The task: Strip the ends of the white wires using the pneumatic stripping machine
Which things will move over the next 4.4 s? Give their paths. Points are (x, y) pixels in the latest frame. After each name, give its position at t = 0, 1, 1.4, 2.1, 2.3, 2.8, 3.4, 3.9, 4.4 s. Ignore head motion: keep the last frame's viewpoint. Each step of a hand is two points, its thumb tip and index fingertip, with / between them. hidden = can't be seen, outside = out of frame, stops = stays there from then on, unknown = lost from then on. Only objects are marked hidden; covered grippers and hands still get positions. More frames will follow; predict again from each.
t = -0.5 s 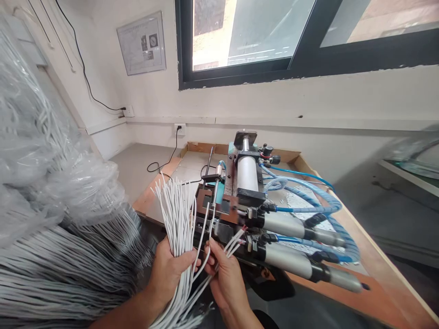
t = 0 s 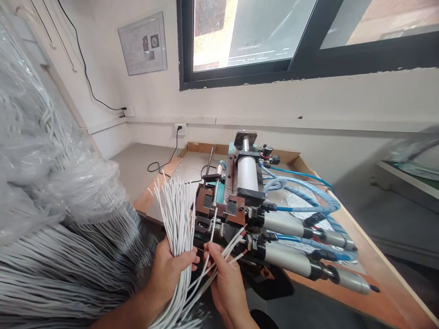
large bundle of white wires: (180, 233) (177, 234) (182, 239) (180, 240) (175, 236) (176, 228) (178, 222) (186, 236) (180, 236)
small bunch of stripped white wires: (227, 253) (230, 252) (221, 247) (220, 252) (222, 265) (226, 264) (231, 254) (227, 256) (225, 255)
single white wire: (213, 228) (211, 228) (208, 228) (212, 231) (226, 238) (242, 239) (249, 236) hidden hidden
single white wire: hidden (198, 220) (202, 217) (198, 226) (203, 243) (208, 235) (212, 223) (217, 228) (230, 237)
left hand: (195, 251)/(192, 246) (194, 250)/(191, 246) (199, 263)/(196, 252) (197, 261)/(193, 254) (191, 255)/(188, 252) (192, 242)/(188, 239) (194, 231)/(191, 228) (201, 260)/(198, 249) (197, 255)/(193, 252)
right hand: (210, 243)/(207, 245) (209, 242)/(208, 252) (204, 243)/(199, 247) (205, 244)/(200, 250) (200, 257)/(196, 259) (204, 255)/(200, 259) (210, 240)/(210, 244) (209, 244)/(203, 244) (208, 239)/(203, 244)

